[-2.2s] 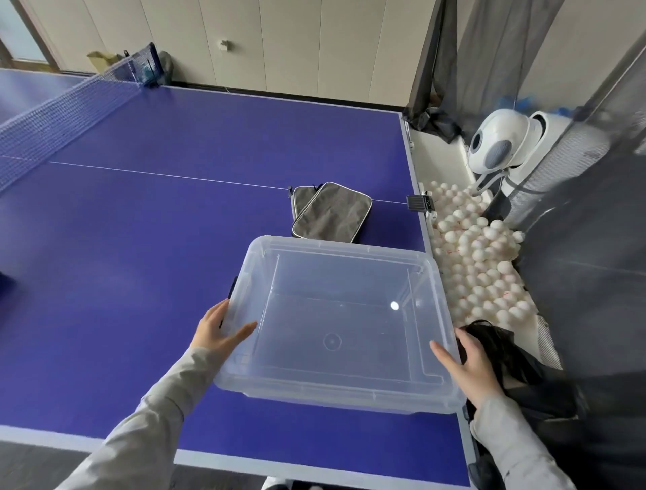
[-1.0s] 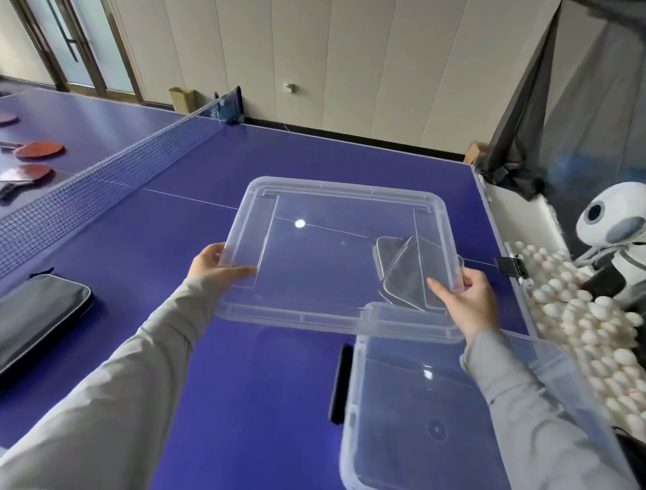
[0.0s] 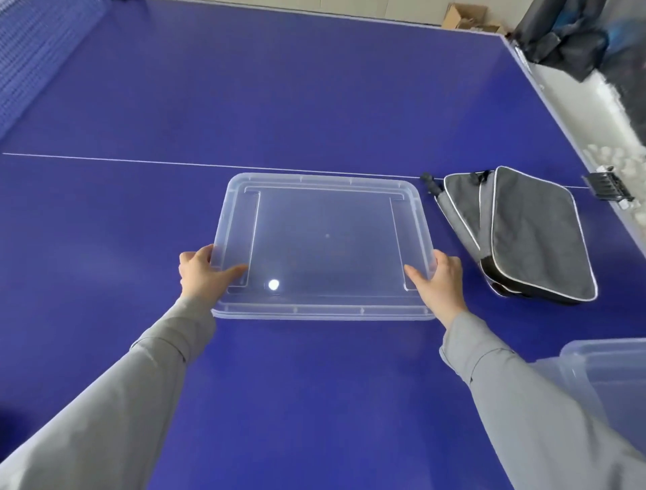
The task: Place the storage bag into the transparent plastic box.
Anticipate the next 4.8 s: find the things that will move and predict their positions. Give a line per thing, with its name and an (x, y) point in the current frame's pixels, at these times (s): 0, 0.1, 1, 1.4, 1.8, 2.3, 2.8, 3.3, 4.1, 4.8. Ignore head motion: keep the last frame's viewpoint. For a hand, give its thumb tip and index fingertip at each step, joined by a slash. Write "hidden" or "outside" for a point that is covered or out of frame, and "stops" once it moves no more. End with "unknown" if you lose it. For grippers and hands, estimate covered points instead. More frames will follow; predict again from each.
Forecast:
left hand: (243, 265)/(225, 252) (245, 266)/(226, 254) (252, 353)/(218, 312) outside/(154, 487) outside outside outside outside outside unknown
right hand: (406, 266)/(433, 252) (404, 268)/(431, 253) (391, 351)/(416, 311) (357, 469)/(378, 401) outside/(292, 434) outside outside outside outside unknown

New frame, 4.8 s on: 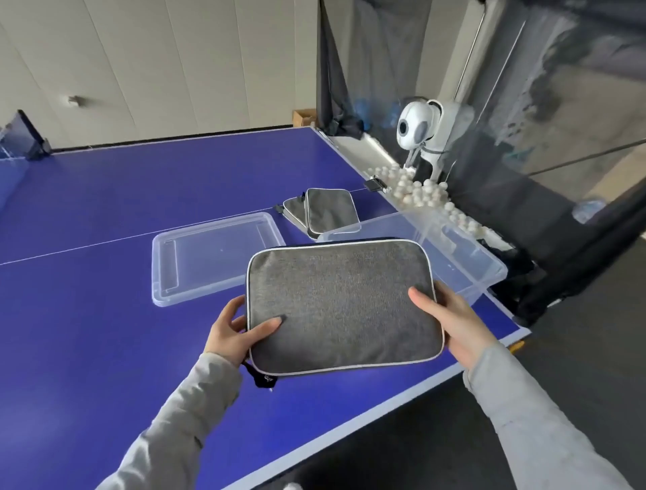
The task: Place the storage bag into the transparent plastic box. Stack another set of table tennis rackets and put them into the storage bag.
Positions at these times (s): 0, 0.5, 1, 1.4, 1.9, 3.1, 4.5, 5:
gray racket bag with white piping: (343, 306) (394, 241) (418, 242) (409, 270) (406, 281) (418, 278) hidden hidden
left hand: (280, 322)/(260, 296) (341, 259)/(324, 248) (391, 270)/(359, 252) (386, 295)/(353, 285) (384, 308)/(353, 303) (364, 239)/(328, 228) outside outside
right hand: (410, 290)/(406, 282) (437, 225)/(442, 219) (442, 238)/(442, 230) (426, 271)/(431, 264) (424, 284)/(428, 274) (379, 232)/(372, 214) outside outside

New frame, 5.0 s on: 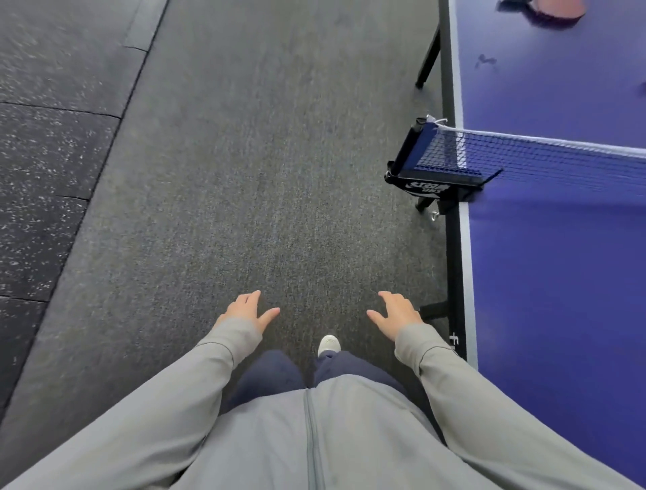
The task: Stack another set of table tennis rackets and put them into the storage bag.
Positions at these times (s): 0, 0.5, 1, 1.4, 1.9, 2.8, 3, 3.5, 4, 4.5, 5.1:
red racket with dark gray handle: (553, 8) (553, 8) (553, 8) (553, 8) (553, 8) (553, 8) (543, 6) (544, 8) (549, 4) (542, 6) (537, 12)
red racket with red-and-black handle: outside outside outside outside outside outside outside outside (641, 46) (568, 11) (547, 13)
left hand: (276, 308)/(256, 291) (221, 197)/(210, 190) (239, 112)/(232, 109) (316, 54)/(312, 52) outside (514, 6)/outside (514, 4)/outside (513, 7)/outside (523, 5)/outside (509, 6)/(516, 10) (511, 0)/(516, 7)
right hand: (368, 310)/(380, 293) (313, 210)/(327, 205) (310, 127)/(326, 128) (366, 83)/(380, 91) (435, 42)/(448, 57) (612, 54)/(625, 71) (644, 61)/outside outside (596, 39)/(602, 45) (523, 6)/(529, 7) (510, 2)/(514, 16)

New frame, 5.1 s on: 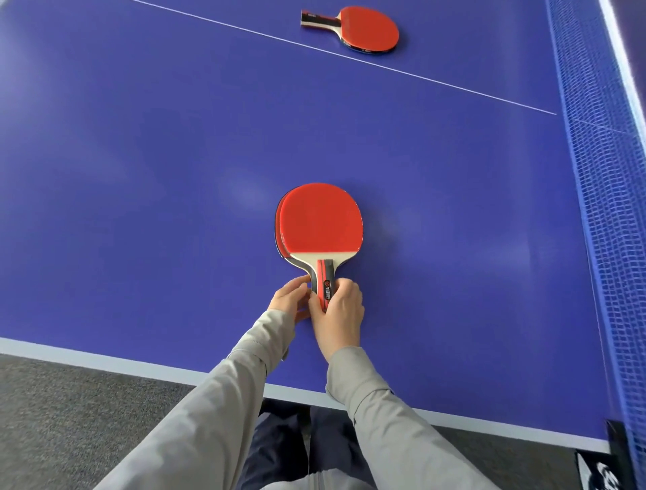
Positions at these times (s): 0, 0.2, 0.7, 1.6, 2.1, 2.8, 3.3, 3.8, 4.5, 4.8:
red racket with dark gray handle: (308, 234) (308, 233) (307, 238) outside outside outside outside outside outside hidden
red racket with red-and-black handle: (321, 226) (320, 226) (320, 233) outside outside outside outside outside outside outside
left hand: (306, 286)/(315, 278) (327, 271)/(323, 288) (324, 287)/(313, 295) outside outside outside outside outside outside outside
right hand: (314, 291)/(333, 285) (312, 300)/(335, 285) (396, 349)/(416, 321) outside outside outside outside outside outside outside

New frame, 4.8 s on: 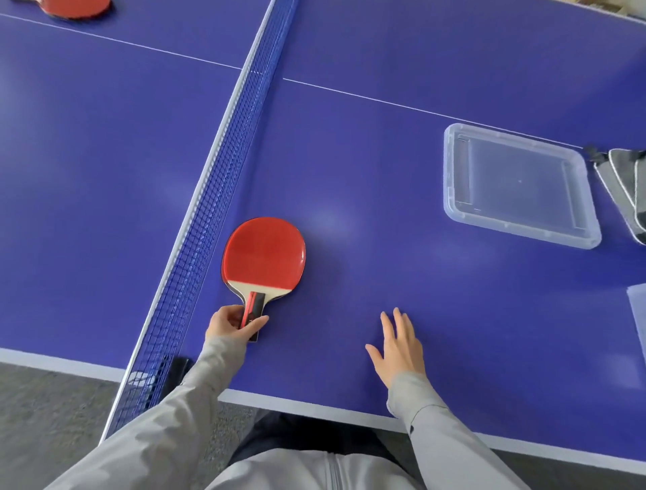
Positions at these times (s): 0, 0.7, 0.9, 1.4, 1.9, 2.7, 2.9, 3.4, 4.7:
gray racket bag with white piping: outside outside outside outside outside outside outside outside (588, 259)
left hand: (267, 317)/(250, 310) (274, 330)/(245, 305) (334, 337)/(303, 321) (476, 379)/(464, 330) outside/(635, 352) outside outside outside (611, 249)/(584, 235)
right hand: (368, 340)/(385, 309) (381, 354)/(403, 324) (402, 362)/(425, 335) (539, 431)/(567, 408) outside outside outside outside outside

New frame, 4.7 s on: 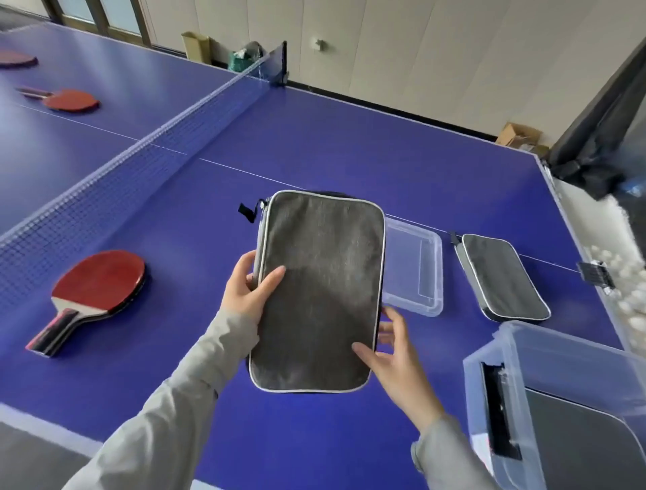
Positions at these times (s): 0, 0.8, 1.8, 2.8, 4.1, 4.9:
gray racket bag with white piping: (318, 291) (192, 325) (215, 320) (218, 269) (273, 321) (253, 345)
left hand: (284, 267)/(276, 258) (169, 320)/(173, 289) (165, 267)/(168, 259) (160, 262)/(149, 272) (236, 308)/(207, 292) (195, 328)/(203, 317)
right hand: (353, 343)/(375, 309) (215, 267)/(212, 270) (309, 264)/(305, 269) (249, 364)/(248, 370) (301, 322)/(298, 304) (308, 363)/(314, 339)

